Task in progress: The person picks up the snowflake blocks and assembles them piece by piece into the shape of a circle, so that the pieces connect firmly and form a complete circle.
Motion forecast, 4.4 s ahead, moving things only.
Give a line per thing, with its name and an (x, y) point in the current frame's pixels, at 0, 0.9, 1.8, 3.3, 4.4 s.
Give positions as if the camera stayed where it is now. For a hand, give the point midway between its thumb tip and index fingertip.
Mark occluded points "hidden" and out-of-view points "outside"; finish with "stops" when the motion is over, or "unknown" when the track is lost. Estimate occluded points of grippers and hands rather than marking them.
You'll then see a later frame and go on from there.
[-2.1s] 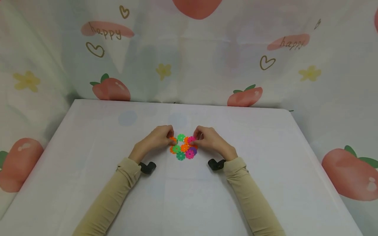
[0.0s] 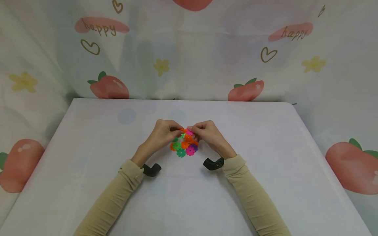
orange snowflake block: (184, 130) (184, 129) (179, 138) (176, 134) (174, 130)
pink snowflake block: (189, 131) (188, 130) (184, 133) (180, 130) (180, 127)
orange snowflake block: (188, 138) (188, 138) (188, 138) (190, 129) (187, 127)

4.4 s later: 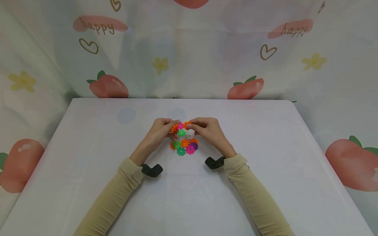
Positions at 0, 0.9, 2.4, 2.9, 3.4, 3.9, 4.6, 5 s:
orange snowflake block: (174, 129) (173, 131) (173, 136) (172, 136) (172, 136) (172, 137) (172, 140) (172, 140)
pink snowflake block: (180, 126) (178, 129) (177, 131) (176, 130) (175, 131) (176, 132) (177, 135) (177, 136)
orange snowflake block: (187, 125) (184, 125) (180, 125) (179, 124) (179, 125) (180, 126) (181, 131) (181, 132)
white snowflake block: (190, 136) (190, 136) (190, 136) (190, 135) (191, 131) (190, 125) (187, 128) (186, 129)
left hand: (187, 125) (185, 127) (186, 128) (185, 128) (184, 128) (185, 129) (187, 132) (187, 133)
right hand: (194, 125) (191, 127) (195, 129) (196, 136) (197, 129) (196, 124) (195, 126) (194, 126)

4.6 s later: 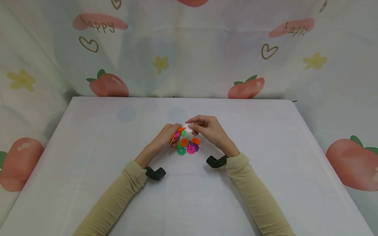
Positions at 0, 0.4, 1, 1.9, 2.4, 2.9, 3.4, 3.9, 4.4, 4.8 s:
orange snowflake block: (172, 139) (172, 140) (176, 141) (172, 141) (171, 140) (163, 136) (164, 138) (166, 139) stops
pink snowflake block: (177, 134) (177, 136) (179, 135) (175, 136) (173, 134) (166, 132) (167, 133) (169, 133) stops
orange snowflake block: (181, 130) (181, 131) (182, 130) (179, 130) (177, 128) (170, 126) (170, 127) (172, 128) stops
white snowflake block: (188, 127) (187, 128) (187, 127) (185, 127) (182, 125) (175, 123) (175, 124) (177, 125) stops
light green snowflake block: (184, 133) (184, 133) (184, 133) (184, 133) (184, 133) (184, 133) (183, 132) (184, 126) stops
left hand: (187, 132) (187, 132) (192, 127) (189, 128) (187, 126) (180, 123) (180, 124) (183, 125) stops
right hand: (195, 125) (194, 126) (196, 123) (194, 124) (193, 127) (191, 130) (190, 131) (193, 123) (192, 124) (192, 127)

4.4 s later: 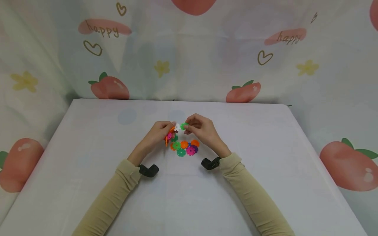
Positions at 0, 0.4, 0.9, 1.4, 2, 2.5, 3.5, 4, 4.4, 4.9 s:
orange snowflake block: (166, 140) (167, 141) (170, 143) (172, 150) (171, 148) (171, 148) (172, 151) stops
pink snowflake block: (169, 136) (170, 137) (170, 137) (169, 144) (167, 142) (167, 142) (169, 144) stops
orange snowflake block: (172, 130) (173, 131) (173, 131) (172, 138) (169, 136) (170, 136) (172, 138) stops
white snowflake block: (177, 128) (178, 128) (179, 127) (176, 134) (171, 131) (171, 131) (175, 134) stops
light green snowflake block: (184, 127) (183, 128) (183, 126) (181, 130) (176, 127) (176, 127) (181, 130) stops
light green snowflake block: (176, 146) (176, 146) (176, 146) (176, 146) (176, 146) (180, 138) (188, 128) stops
right hand: (191, 126) (192, 129) (192, 127) (189, 130) (189, 137) (188, 140) (195, 129) stops

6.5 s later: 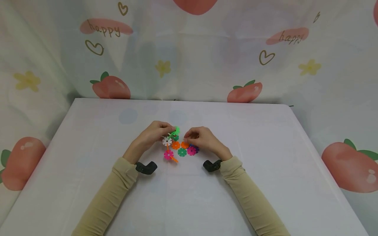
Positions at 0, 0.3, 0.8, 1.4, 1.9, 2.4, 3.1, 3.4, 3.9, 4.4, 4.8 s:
pink snowflake block: (168, 155) (169, 155) (171, 156) (174, 157) (175, 159) (172, 160) (168, 158) stops
orange snowflake block: (185, 145) (185, 144) (186, 138) (186, 132) (185, 133) (184, 134) (181, 133) stops
orange snowflake block: (175, 145) (175, 145) (175, 145) (175, 145) (175, 145) (175, 145) (175, 145) (175, 145) (176, 144) (183, 135) (185, 130)
right hand: (192, 140) (191, 144) (192, 139) (193, 132) (192, 133) (191, 135) (189, 132) (186, 139) (185, 144) (192, 133) (194, 129)

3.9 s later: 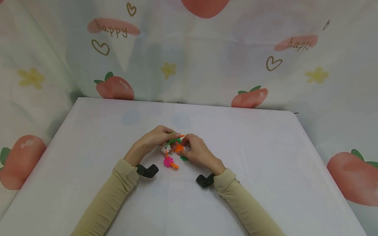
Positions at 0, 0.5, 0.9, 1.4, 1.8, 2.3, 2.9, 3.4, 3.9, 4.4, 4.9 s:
orange snowflake block: (174, 166) (174, 165) (175, 165) (176, 165) (175, 167) (184, 173) (185, 166) (185, 165) (185, 163) (184, 166) (197, 165)
pink snowflake block: (168, 161) (168, 161) (169, 161) (170, 161) (169, 162) (176, 171) (178, 166) (178, 165) (178, 162) (177, 165) (190, 168)
orange snowflake block: (167, 155) (166, 154) (168, 155) (168, 154) (168, 156) (172, 165) (172, 161) (173, 160) (172, 157) (173, 159) (184, 166)
white snowflake block: (166, 148) (166, 148) (167, 147) (167, 148) (167, 149) (168, 160) (167, 157) (169, 155) (169, 152) (169, 154) (177, 165)
light green snowflake block: (171, 142) (171, 142) (171, 142) (171, 141) (172, 143) (170, 153) (168, 150) (169, 149) (170, 145) (170, 146) (175, 158)
light green snowflake block: (174, 139) (173, 138) (175, 138) (175, 138) (175, 138) (171, 146) (168, 143) (170, 142) (170, 140) (172, 141) (173, 151)
orange snowflake block: (181, 136) (180, 136) (181, 135) (182, 135) (182, 137) (176, 142) (172, 138) (175, 137) (175, 135) (176, 137) hidden
orange snowflake block: (179, 148) (186, 139) (188, 134) (188, 134) (189, 136) (183, 138) (177, 133) (180, 133) (180, 130) (181, 132) (179, 137)
dark green snowflake block: (178, 140) (178, 140) (178, 140) (178, 140) (179, 140) (179, 140) (179, 140) (187, 134) (189, 130) (187, 131) (186, 135)
right hand: (187, 148) (195, 137) (197, 133) (197, 132) (197, 134) (192, 134) (185, 141) (194, 137) (197, 133) (195, 133) (193, 136)

